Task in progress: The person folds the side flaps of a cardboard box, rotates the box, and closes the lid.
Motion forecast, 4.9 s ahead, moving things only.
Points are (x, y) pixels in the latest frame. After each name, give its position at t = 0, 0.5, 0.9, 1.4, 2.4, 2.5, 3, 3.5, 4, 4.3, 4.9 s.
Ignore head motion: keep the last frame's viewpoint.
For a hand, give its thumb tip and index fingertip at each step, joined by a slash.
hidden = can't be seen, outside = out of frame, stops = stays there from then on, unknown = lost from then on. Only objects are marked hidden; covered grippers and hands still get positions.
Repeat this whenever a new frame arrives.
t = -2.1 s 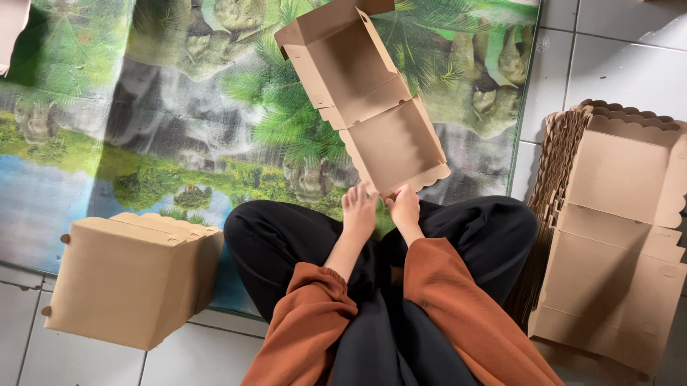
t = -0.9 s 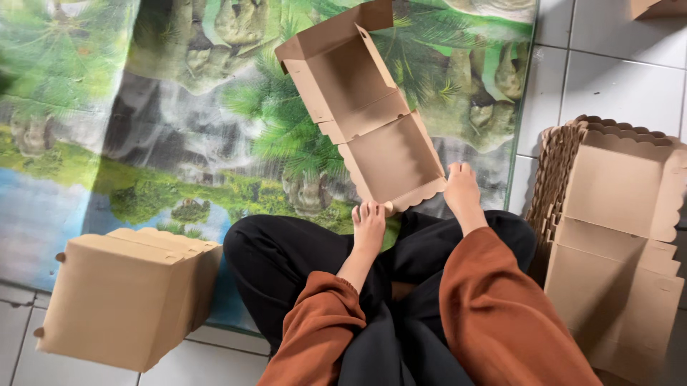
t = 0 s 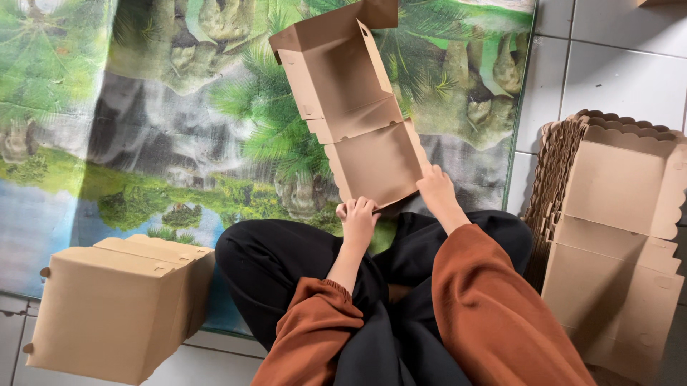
brown cardboard box with scalloped lid: (353, 114) (351, 117) (350, 118) (351, 118) (344, 126) (346, 127) (350, 124) (340, 150) (337, 168) stops
left hand: (379, 218)/(374, 210) (378, 208)/(368, 201) (399, 221)/(406, 202) (386, 219)/(379, 201) (341, 214)/(344, 218) (348, 216)/(349, 222) (381, 227)/(376, 226) (341, 205)/(348, 199) (341, 216)/(352, 200) (348, 214)/(354, 194) (363, 210)/(357, 195)
right hand: (423, 188)/(426, 191) (407, 196)/(413, 189) (405, 195)/(414, 187) (404, 195)/(414, 189) (370, 218)/(378, 234) (367, 218)/(373, 235) (396, 207)/(414, 196) (436, 185)/(440, 168) (440, 156)/(448, 137) (384, 230)/(376, 233) (383, 206)/(369, 187)

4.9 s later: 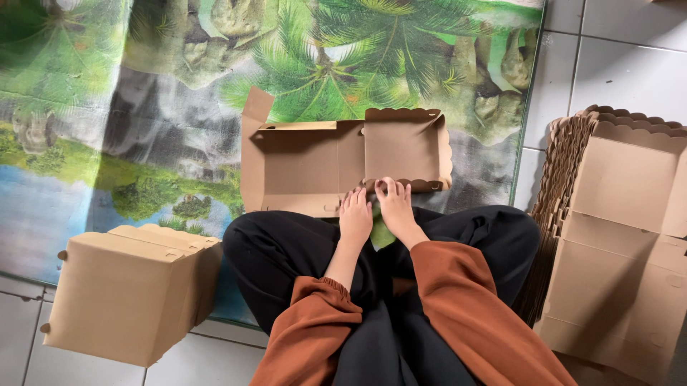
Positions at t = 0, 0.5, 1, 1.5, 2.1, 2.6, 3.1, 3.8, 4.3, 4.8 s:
brown cardboard box with scalloped lid: (345, 160) (345, 161) (345, 162) (347, 163) (364, 156) (372, 152) stops
left hand: (369, 204)/(364, 190) (369, 216)/(375, 189) (370, 216)/(374, 188) (380, 212)/(375, 189) (385, 217)/(395, 213) (353, 217)/(360, 187) (355, 200)/(360, 187) (368, 205)/(376, 184) (371, 205)/(375, 185) (367, 209)/(377, 188)
right hand: (389, 200)/(376, 181) (396, 211)/(380, 187) (434, 203)/(429, 180) (430, 203)/(431, 181) (431, 179)/(440, 164) (388, 223)/(387, 223) (389, 199)/(381, 190) (389, 197)/(379, 187) (391, 205)/(379, 180) (396, 201)/(390, 181)

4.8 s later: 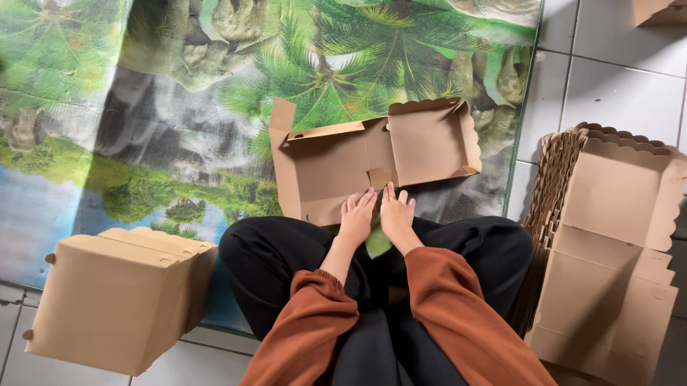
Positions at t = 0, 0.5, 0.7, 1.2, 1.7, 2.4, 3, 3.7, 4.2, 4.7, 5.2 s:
brown cardboard box with scalloped lid: (372, 157) (410, 147) (408, 146) (404, 142) (404, 138) (403, 137) (402, 137) (403, 136) (402, 139) (403, 137) (369, 128)
left hand: (364, 215)/(375, 193) (337, 213)/(339, 203) (343, 209)/(341, 193) (329, 216)/(320, 192) (343, 212)/(348, 187) (352, 206)/(354, 184) (348, 209)/(350, 182) (349, 213)/(351, 180) (347, 217)/(352, 183) (354, 201)/(354, 198) (387, 226)/(395, 206)
right hand: (392, 207)/(386, 187) (428, 203)/(425, 176) (418, 198)/(412, 195) (376, 204)/(359, 182) (383, 202)/(358, 175) (360, 198)/(351, 179) (388, 198)/(380, 165) (400, 195)/(390, 162) (401, 191)/(392, 162) (379, 187)/(401, 181) (403, 189)/(412, 172)

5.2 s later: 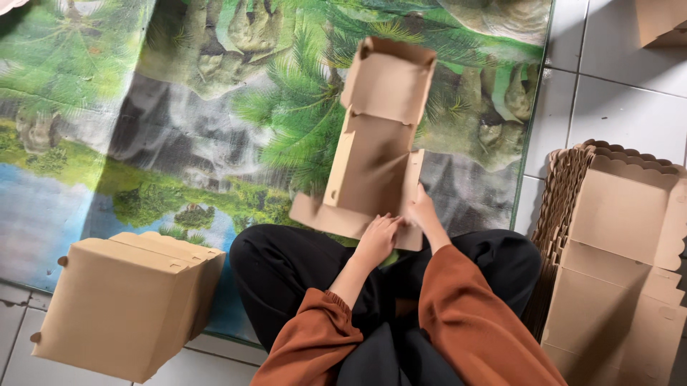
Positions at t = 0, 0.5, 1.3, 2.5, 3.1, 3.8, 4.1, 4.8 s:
left hand: (394, 237)/(402, 217) (354, 202)/(336, 183) (334, 208)/(332, 208) (370, 237)/(372, 219) (370, 237)/(369, 220) (372, 234)/(371, 217) (373, 236)/(371, 218) (354, 235)/(361, 233)
right hand: (410, 200)/(419, 183) (394, 221)/(394, 213) (329, 249)/(337, 235) (448, 203)/(447, 199) (428, 230)/(421, 226) (428, 230)/(431, 203) (423, 232)/(423, 230) (399, 248)/(399, 230)

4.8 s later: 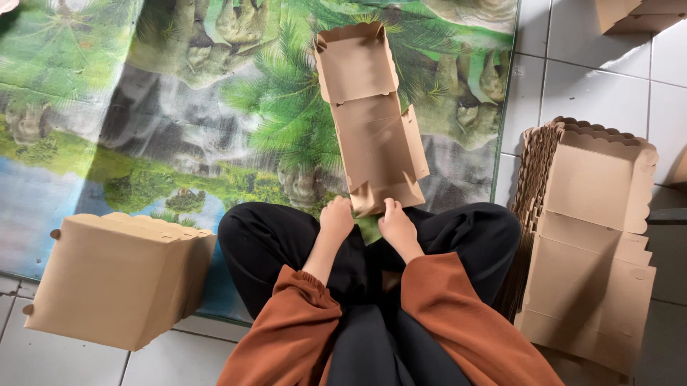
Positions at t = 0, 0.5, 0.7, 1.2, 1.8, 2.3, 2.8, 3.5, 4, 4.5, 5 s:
brown cardboard box with scalloped lid: (368, 117) (368, 114) (367, 114) (361, 121) (362, 121) (362, 122) (361, 121) (359, 119) (360, 118) (359, 121) (357, 125)
left hand: (344, 213)/(350, 212) (349, 186)/(342, 185) (346, 184)/(343, 185) (358, 199)/(353, 203) (359, 202)/(355, 203) (366, 204)/(361, 205) (368, 203)/(362, 205) (360, 195)/(354, 200) (364, 194)/(358, 197) (365, 202)/(359, 203) (366, 205)/(361, 210)
right hand: (387, 221)/(386, 205) (363, 213)/(367, 213) (361, 210)/(364, 210) (369, 199)/(373, 201) (365, 201)/(368, 190) (370, 195)/(374, 197) (370, 194)/(373, 195) (367, 201)/(364, 191) (370, 198)/(366, 191) (370, 199)/(366, 193) (369, 202)/(366, 198)

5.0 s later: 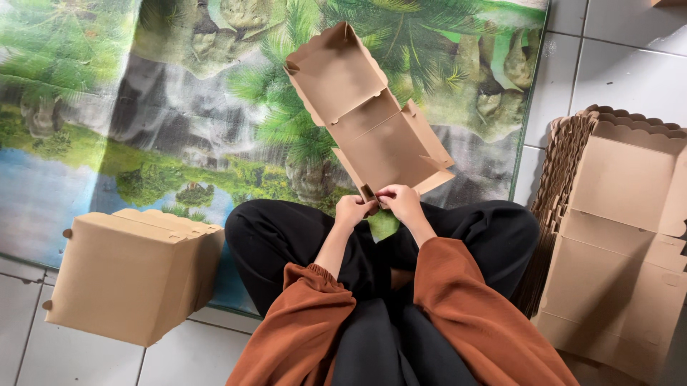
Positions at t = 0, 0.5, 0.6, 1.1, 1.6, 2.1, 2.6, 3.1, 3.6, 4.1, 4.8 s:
left hand: (377, 202)/(372, 207) (379, 204)/(373, 206) (378, 204)/(373, 207) (377, 205)/(373, 205) (374, 200)/(373, 202) (375, 201)/(371, 203) (363, 200)/(359, 203) (340, 204)/(340, 208) (338, 197)/(340, 203) (338, 196)/(338, 198) (375, 188)/(365, 186)
right hand: (380, 198)/(376, 195) (380, 198)/(377, 195) (377, 200)/(376, 195) (380, 202)/(379, 198) (376, 204)/(372, 195) (384, 202)/(374, 196) (399, 176)/(394, 168) (415, 183)/(421, 179) (401, 180)/(415, 188) (398, 185)/(414, 194) (386, 186)/(392, 197)

